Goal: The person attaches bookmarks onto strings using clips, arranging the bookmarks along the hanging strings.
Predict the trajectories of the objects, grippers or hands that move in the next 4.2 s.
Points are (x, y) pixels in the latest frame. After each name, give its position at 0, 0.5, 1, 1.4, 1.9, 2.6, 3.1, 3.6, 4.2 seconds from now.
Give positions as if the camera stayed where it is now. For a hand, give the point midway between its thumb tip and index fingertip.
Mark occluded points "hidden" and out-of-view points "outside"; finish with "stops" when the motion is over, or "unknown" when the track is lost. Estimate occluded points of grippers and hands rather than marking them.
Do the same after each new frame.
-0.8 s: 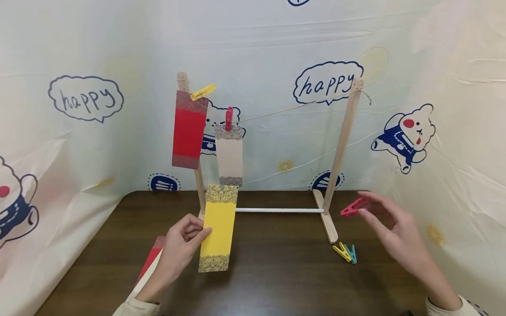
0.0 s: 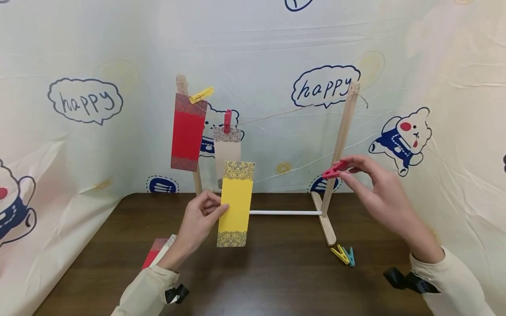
yellow bookmark: (236, 204) (247, 191) (252, 173) (258, 170) (262, 173) (261, 175) (262, 175) (265, 173) (265, 162)
red clip: (334, 170) (320, 150) (298, 125) (272, 111) (270, 119) (268, 117) (267, 129) (265, 129) (264, 125)
left hand: (219, 205) (229, 191) (236, 174) (242, 170) (245, 173) (244, 175) (245, 177) (246, 179) (232, 198)
right hand: (333, 170) (321, 145) (294, 118) (266, 103) (262, 111) (260, 110) (257, 123) (255, 123) (285, 157)

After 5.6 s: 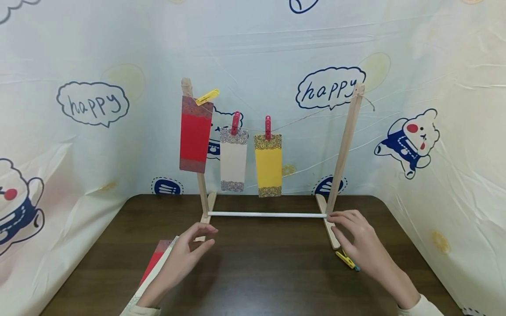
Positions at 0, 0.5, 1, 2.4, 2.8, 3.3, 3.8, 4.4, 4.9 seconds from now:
cream bookmark: (153, 275) (153, 275) (153, 275) (162, 276) (162, 277) (158, 267) (161, 255) (181, 252) (198, 243)
blue clip: (357, 268) (357, 268) (357, 268) (361, 261) (360, 261) (359, 262) (356, 265) (360, 269) (368, 266)
left hand: (208, 234) (186, 249) (168, 255) (147, 283) (145, 277) (143, 268) (147, 256) (167, 254) (182, 245)
right hand: (323, 225) (338, 241) (343, 248) (349, 258) (348, 258) (347, 258) (347, 261) (353, 272) (361, 270)

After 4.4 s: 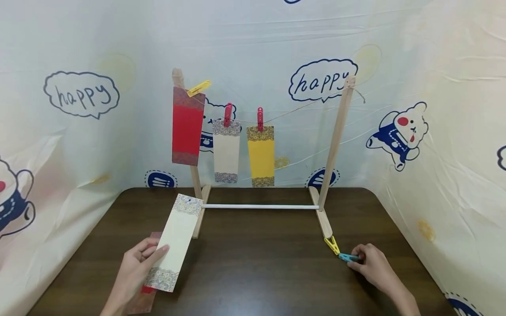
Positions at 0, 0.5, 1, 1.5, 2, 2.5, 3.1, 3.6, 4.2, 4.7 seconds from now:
cream bookmark: (174, 243) (190, 232) (201, 220) (210, 213) (225, 208) (240, 201) (254, 192) (269, 178) (285, 166) (298, 157)
blue clip: (349, 258) (357, 256) (359, 244) (366, 230) (374, 220) (368, 203) (363, 182) (349, 166) (329, 132) (309, 97)
left hand: (160, 246) (175, 237) (190, 230) (200, 230) (212, 224) (228, 218) (241, 201) (256, 188) (271, 175) (284, 165)
right hand: (343, 262) (351, 260) (354, 246) (362, 232) (366, 215) (363, 200) (359, 182) (348, 168) (332, 129) (306, 94)

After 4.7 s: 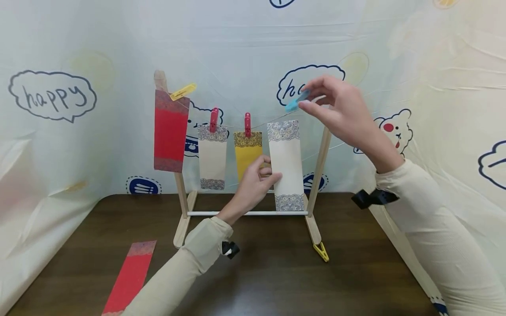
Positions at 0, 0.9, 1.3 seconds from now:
blue clip: (297, 103) (287, 112) (288, 123)
right hand: (294, 99) (280, 104) (280, 113)

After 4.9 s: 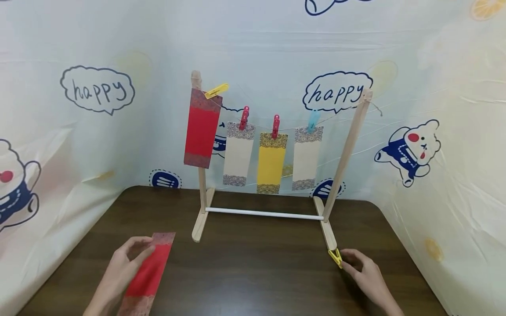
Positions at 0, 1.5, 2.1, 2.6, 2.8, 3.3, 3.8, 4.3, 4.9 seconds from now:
red bookmark: (147, 275) (161, 268) (163, 259) (168, 256) (173, 252) (184, 248) (200, 247) (204, 247) (218, 241)
yellow clip: (336, 258) (341, 264) (346, 267) (347, 266) (345, 260) (357, 259) (366, 253) (374, 254) (380, 246)
left hand: (146, 243) (143, 267) (144, 256) (151, 255) (155, 250) (162, 249) (173, 247) (178, 247) (190, 241)
right hand: (333, 256) (334, 266) (332, 269) (334, 267) (337, 262) (347, 253) (356, 247) (364, 250) (367, 245)

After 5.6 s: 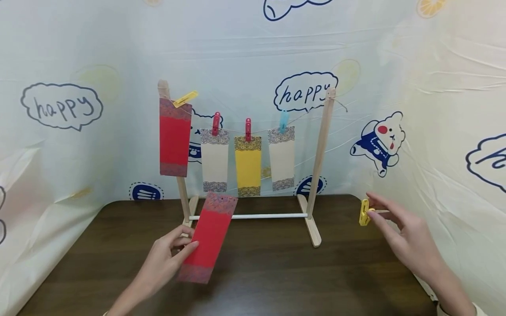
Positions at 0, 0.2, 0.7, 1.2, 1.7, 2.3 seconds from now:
red bookmark: (208, 239) (216, 235) (242, 221) (271, 201) (301, 181) (316, 161)
yellow clip: (364, 212) (365, 203) (353, 188) (346, 154) (332, 125) (319, 94)
left hand: (191, 242) (200, 238) (225, 226) (254, 205) (283, 185) (298, 165)
right hand: (361, 206) (361, 197) (349, 189) (345, 154) (329, 119) (311, 83)

